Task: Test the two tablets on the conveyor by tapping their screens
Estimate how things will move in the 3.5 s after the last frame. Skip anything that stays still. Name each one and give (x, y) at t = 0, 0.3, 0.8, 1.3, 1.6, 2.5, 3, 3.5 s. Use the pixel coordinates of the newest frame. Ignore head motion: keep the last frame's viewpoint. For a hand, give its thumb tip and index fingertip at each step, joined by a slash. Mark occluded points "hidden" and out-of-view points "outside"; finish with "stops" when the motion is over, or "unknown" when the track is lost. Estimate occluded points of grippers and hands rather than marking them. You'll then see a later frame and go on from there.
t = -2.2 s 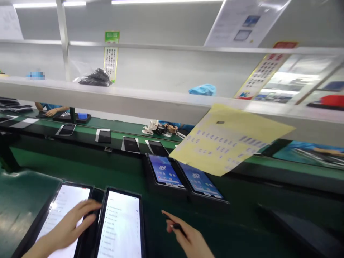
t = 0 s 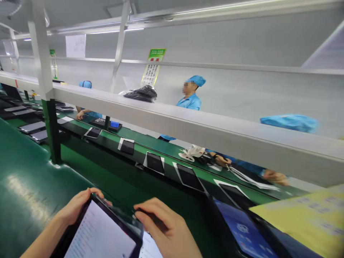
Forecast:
black tablet with lit screen: (102, 237) (94, 249) (103, 229) (123, 245) stops
left hand: (93, 188)/(102, 198) (93, 207)/(105, 215) (95, 192)/(103, 196) (84, 180)/(84, 174) (77, 213)/(82, 201) outside/(103, 228) (103, 239)/(100, 208) (108, 227)/(104, 203)
right hand: (127, 206)/(123, 211) (110, 212)/(106, 219) (111, 199)/(108, 207) (113, 186)/(114, 192) outside unknown

